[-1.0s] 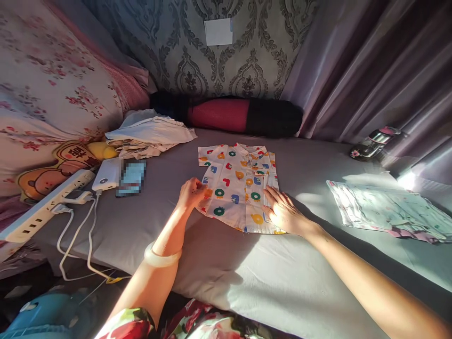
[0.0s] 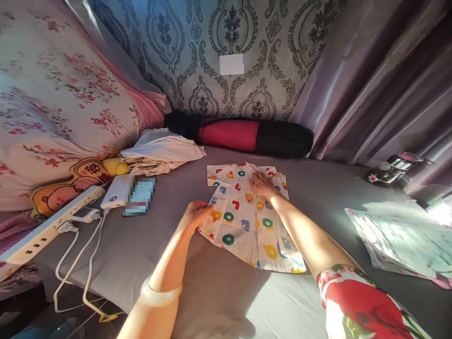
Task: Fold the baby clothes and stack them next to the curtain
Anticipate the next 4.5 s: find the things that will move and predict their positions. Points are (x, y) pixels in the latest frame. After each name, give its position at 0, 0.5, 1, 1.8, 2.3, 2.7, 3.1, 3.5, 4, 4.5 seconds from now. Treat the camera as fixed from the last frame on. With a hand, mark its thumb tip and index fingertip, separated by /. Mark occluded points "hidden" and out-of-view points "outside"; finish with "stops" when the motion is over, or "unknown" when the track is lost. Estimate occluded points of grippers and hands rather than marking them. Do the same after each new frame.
white baby shirt with colorful letters: (249, 217) (248, 216) (249, 214) (259, 217) stops
left hand: (214, 206)/(211, 207) (207, 201)/(205, 202) (214, 206)/(211, 206) (233, 209)/(233, 210) (239, 227)/(243, 211) (245, 234)/(245, 213) (242, 224)/(244, 213) (244, 232)/(241, 212) (237, 220)/(238, 210) (230, 212)/(229, 205)
right hand: (250, 179)/(252, 176) (211, 175)/(213, 177) unknown

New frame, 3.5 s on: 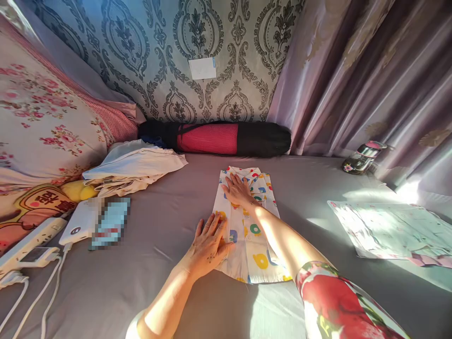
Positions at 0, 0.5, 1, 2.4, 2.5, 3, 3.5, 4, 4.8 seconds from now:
left hand: (231, 244)/(227, 221) (223, 232)/(224, 220) (215, 224)/(214, 216) (218, 229)/(221, 217) (220, 231)/(223, 219) (221, 235)/(227, 224) (221, 236)/(227, 226) (227, 241)/(229, 228) (212, 228)/(210, 220)

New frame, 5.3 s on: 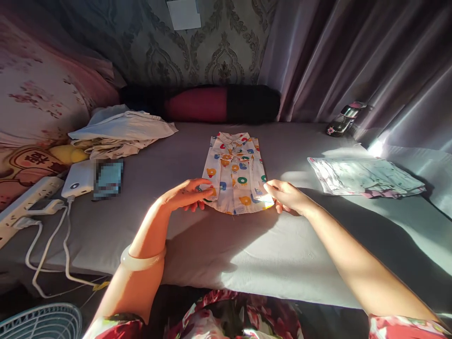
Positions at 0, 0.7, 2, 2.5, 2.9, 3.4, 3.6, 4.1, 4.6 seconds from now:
white baby shirt with colorful letters: (236, 174) (234, 164) (234, 162) stops
left hand: (215, 191)/(212, 186) (209, 184)/(206, 188) (230, 183)/(232, 170) (231, 184)/(231, 171) (231, 180)/(232, 169) (231, 183)/(232, 171) (225, 178)/(224, 166) (227, 180)/(226, 169) (231, 185)/(233, 187)
right hand: (263, 187)/(263, 192) (266, 185)/(267, 191) (236, 188)/(233, 176) (234, 188)/(230, 177) (242, 182)/(236, 171) (242, 182)/(236, 172) (248, 178)/(242, 167) (248, 178)/(243, 168) (239, 188)/(232, 179)

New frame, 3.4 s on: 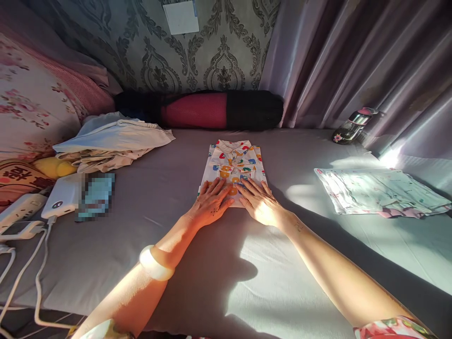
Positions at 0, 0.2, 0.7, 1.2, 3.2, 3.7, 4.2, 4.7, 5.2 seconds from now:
left hand: (231, 200)/(232, 185) (224, 194)/(224, 180) (226, 197)/(226, 183) (231, 202)/(233, 204) (208, 168)/(211, 167) (212, 168)/(210, 165) (212, 168)/(210, 163) (233, 176)/(231, 164) (233, 171)/(233, 167)
right hand: (243, 199)/(236, 186) (249, 194)/(243, 181) (250, 193)/(244, 181) (239, 206)/(232, 195) (266, 168)/(265, 171) (263, 165)/(265, 163) (265, 165)/(266, 165) (238, 169)/(235, 161) (240, 169)/(236, 162)

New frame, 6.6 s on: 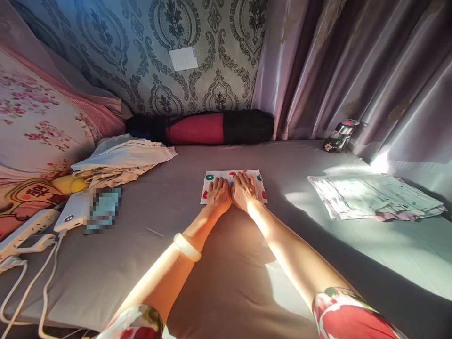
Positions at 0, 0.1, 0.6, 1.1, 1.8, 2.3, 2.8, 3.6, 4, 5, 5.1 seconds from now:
left hand: (228, 188)/(227, 181) (229, 188)/(227, 181) (218, 186)/(216, 179) (212, 185)/(213, 178) (205, 185)/(212, 178) (199, 182)/(206, 177) (191, 181)/(197, 175) (190, 181)/(196, 175) (191, 180)/(198, 175) (217, 185)/(220, 179) (220, 186)/(221, 179)
right hand: (236, 184)/(234, 176) (235, 185)/(234, 177) (244, 182)/(246, 173) (247, 178)/(249, 172) (230, 180)/(233, 173) (218, 180)/(221, 172) (214, 180)/(216, 172) (202, 184)/(204, 175) (201, 188)/(203, 179) (228, 180)/(228, 172) (231, 180)/(231, 172)

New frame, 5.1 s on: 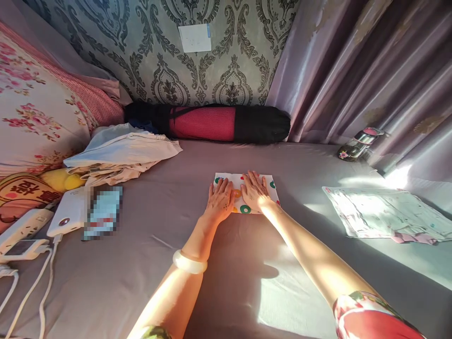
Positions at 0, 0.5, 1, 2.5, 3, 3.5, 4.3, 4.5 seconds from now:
white baby shirt with colorful letters: (245, 193) (245, 193) (243, 194) (246, 195) (246, 195) (256, 160) (250, 194) (250, 194)
right hand: (243, 186)/(242, 176) (245, 186)/(245, 177) (257, 186)/(260, 177) stops

